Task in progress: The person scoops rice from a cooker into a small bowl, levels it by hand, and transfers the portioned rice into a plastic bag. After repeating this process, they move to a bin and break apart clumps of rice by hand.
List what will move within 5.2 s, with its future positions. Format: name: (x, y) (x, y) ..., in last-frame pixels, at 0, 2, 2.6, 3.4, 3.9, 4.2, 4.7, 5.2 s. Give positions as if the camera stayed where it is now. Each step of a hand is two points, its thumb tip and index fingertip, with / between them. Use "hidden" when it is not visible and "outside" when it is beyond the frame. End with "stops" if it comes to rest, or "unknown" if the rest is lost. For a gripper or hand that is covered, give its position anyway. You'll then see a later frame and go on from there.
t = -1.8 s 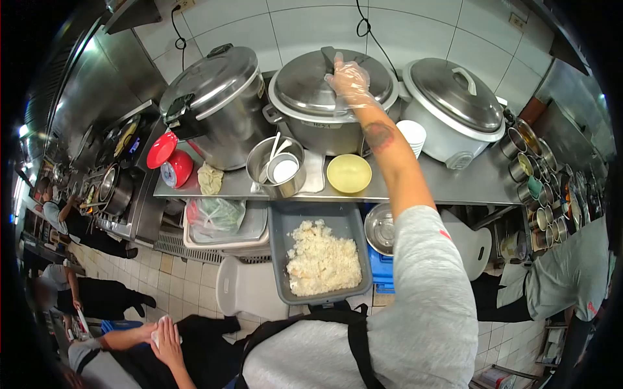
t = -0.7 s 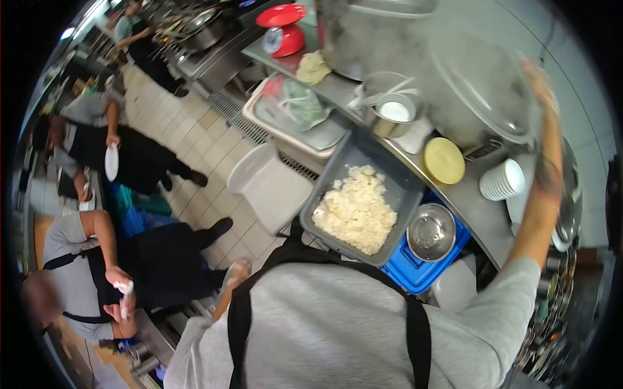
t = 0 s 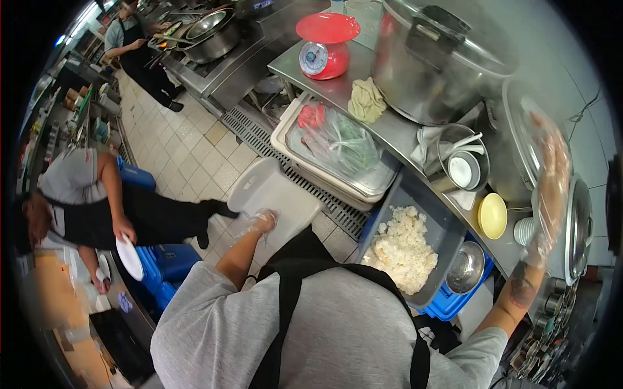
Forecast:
small metal bowl: (462, 170) (462, 170) (460, 170) (458, 156) (476, 146) (474, 146) (468, 141) (451, 151)
white plastic rice paddle: (460, 147) (460, 147) (460, 147) (460, 147) (460, 147) (460, 147) (460, 147) (471, 138)
left hand: (270, 215)/(271, 217) (327, 104)/(334, 115) (371, 116)/(375, 125) (386, 108)/(388, 123) (471, 129)/(466, 132) (478, 131)/(475, 142) (469, 133)/(473, 125) (443, 149)/(449, 151)
right hand: (549, 135)/(538, 119) (544, 40)/(540, 36) (478, 164)/(478, 164) (473, 154)/(473, 151) (486, 152)/(490, 150) (489, 147)/(492, 142) (503, 154)/(499, 151) (475, 144)/(476, 144)

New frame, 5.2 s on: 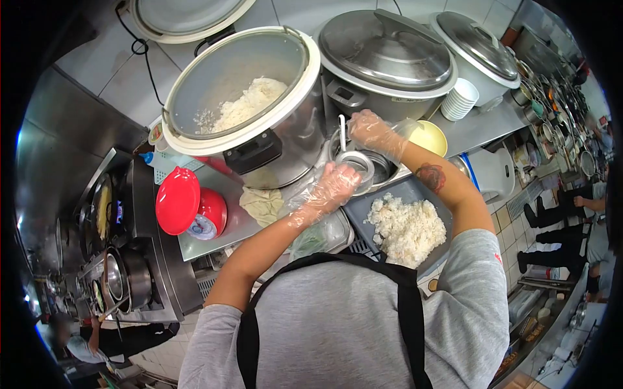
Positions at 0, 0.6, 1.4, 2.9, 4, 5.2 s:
small metal bowl: (354, 170) (354, 166) (318, 180) (133, 141) (182, 69) (217, 125)
white plastic rice paddle: (350, 131) (390, 126) (259, 109) (201, 62) (187, 57) (307, 22)
left hand: (350, 183)/(355, 177) (347, 180)/(353, 174) (314, 189)/(311, 179) (120, 148)/(142, 128) (157, 68)/(186, 51) (171, 133)/(216, 104)
right hand: (359, 134)/(358, 132) (410, 144)/(411, 148) (264, 71)/(263, 68) (199, 60)/(225, 62) (220, 66)/(201, 45) (376, 10)/(309, 31)

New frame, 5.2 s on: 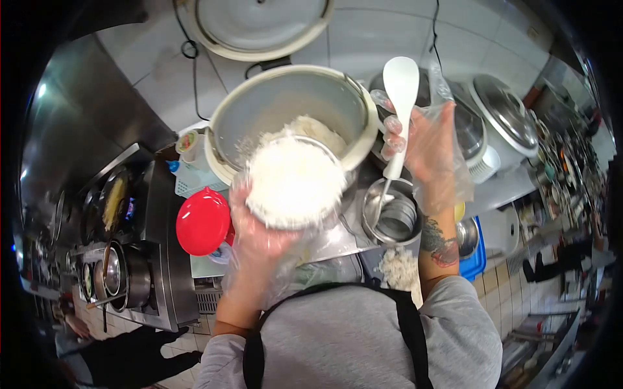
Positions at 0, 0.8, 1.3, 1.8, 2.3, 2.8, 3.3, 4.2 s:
small metal bowl: (294, 183) (337, 239) (342, 239) (342, 239) (342, 239) (339, 239) (405, 274) (449, 275)
white plastic rice paddle: (400, 105) (426, 257) (429, 253) (451, 247) (396, 268) (352, 244) (427, 267) (444, 290)
left hand: (242, 177)/(286, 153) (321, 231)/(333, 228) (389, 290)/(385, 287) (435, 316)/(433, 313) (306, 241)/(310, 248) (318, 235)/(315, 228) (372, 263)/(394, 243) (437, 275)/(440, 264)
right hand: (453, 102)/(390, 105) (454, 262)/(423, 250) (451, 255)/(427, 249) (456, 247)/(445, 241) (399, 277)/(394, 274) (354, 251)/(351, 247) (432, 277)/(424, 268) (439, 306)/(449, 290)

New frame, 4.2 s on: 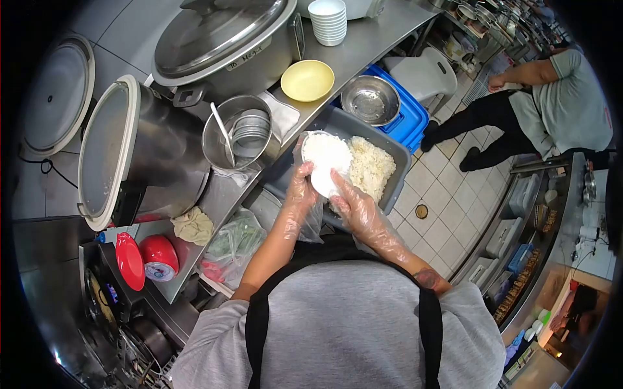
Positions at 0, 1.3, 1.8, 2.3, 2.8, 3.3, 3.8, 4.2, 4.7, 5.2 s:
small metal bowl: (325, 156) (315, 175) (311, 177) (310, 171) (313, 162) (323, 157) (320, 159) (321, 162) (318, 166) (302, 174)
white plastic rice paddle: (328, 177) (324, 173) (316, 184) (329, 167) (336, 166) (332, 166) (337, 159) (332, 155) (324, 157) (307, 182)
left hand: (308, 165)/(319, 148) (316, 190)/(309, 149) (298, 182)/(295, 151) (296, 176)/(296, 144) (293, 145)/(318, 142) (300, 137)/(327, 140) (310, 167)/(308, 141) (312, 171)/(305, 134) (313, 174)/(307, 137) (285, 186)/(291, 155)
right hand: (335, 200)/(335, 173) (338, 184)/(330, 166) (327, 199)/(320, 176) (340, 179)/(331, 161) (354, 182)/(346, 155) (345, 176)/(335, 152) (353, 169)/(346, 157) (342, 164)/(336, 153) (336, 171)/(329, 151) (319, 197)/(316, 175)

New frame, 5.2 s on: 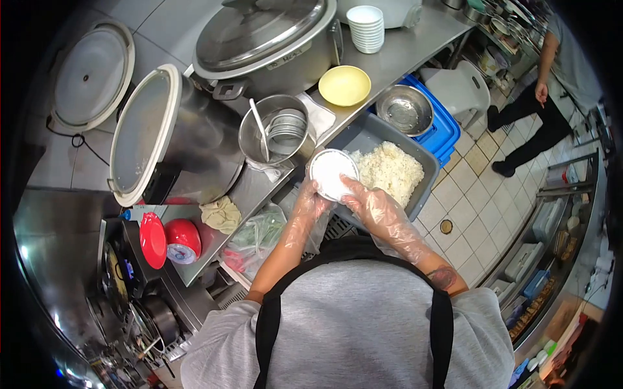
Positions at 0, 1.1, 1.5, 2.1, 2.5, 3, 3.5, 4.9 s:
small metal bowl: (333, 175) (254, 189) stops
small metal bowl: hidden (258, 142) (258, 142) (265, 125) (253, 122) (259, 135) (261, 143) (130, 275)
white plastic rice paddle: (338, 182) (265, 122) (278, 107) (274, 101) (263, 88) (215, 44) (129, 122) hidden
left hand: (317, 184)/(324, 155) (227, 199)/(224, 193) (223, 204)/(220, 196) (251, 132)/(250, 128) (247, 120)/(239, 107) (264, 148)/(270, 134) (260, 154)/(260, 135) (133, 271)/(128, 280)
right hand: (347, 197)/(346, 176) (280, 118)/(282, 118) (294, 108)/(297, 104) (286, 107)/(291, 102) (263, 100)/(278, 97) (228, 49)/(224, 39) (134, 109)/(134, 105) (167, 166)/(173, 158)

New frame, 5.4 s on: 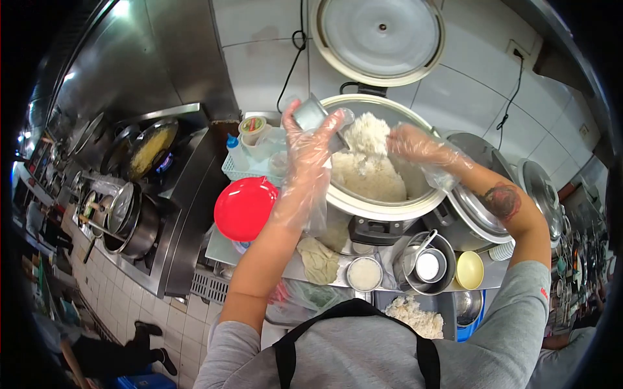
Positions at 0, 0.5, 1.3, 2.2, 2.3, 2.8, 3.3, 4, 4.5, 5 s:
small metal bowl: (317, 122) (344, 135) (299, 149) (349, 140) (344, 137) (341, 136) (323, 133) (342, 132) stops
white plastic rice paddle: (372, 136) (380, 83) hidden (392, 117) (377, 96) (383, 128) (387, 158) (361, 120) (358, 118) (364, 119)
left hand: (341, 120)/(301, 104) (318, 120)/(337, 114) (280, 162)/(281, 138) (325, 119)/(342, 118) (314, 119)/(338, 114) (306, 128)/(327, 119) (312, 132)/(295, 119) (303, 120)/(335, 115) (316, 120)/(337, 116) (323, 129)/(330, 115)
right hand: (385, 144)/(391, 149) (401, 100)/(403, 97) (352, 195)/(351, 183) (400, 127)/(397, 121) (394, 115)/(395, 111) (363, 202)/(356, 198) (400, 161)/(392, 148) (386, 151)/(377, 120) (386, 144)/(373, 128) (390, 138)/(379, 117)

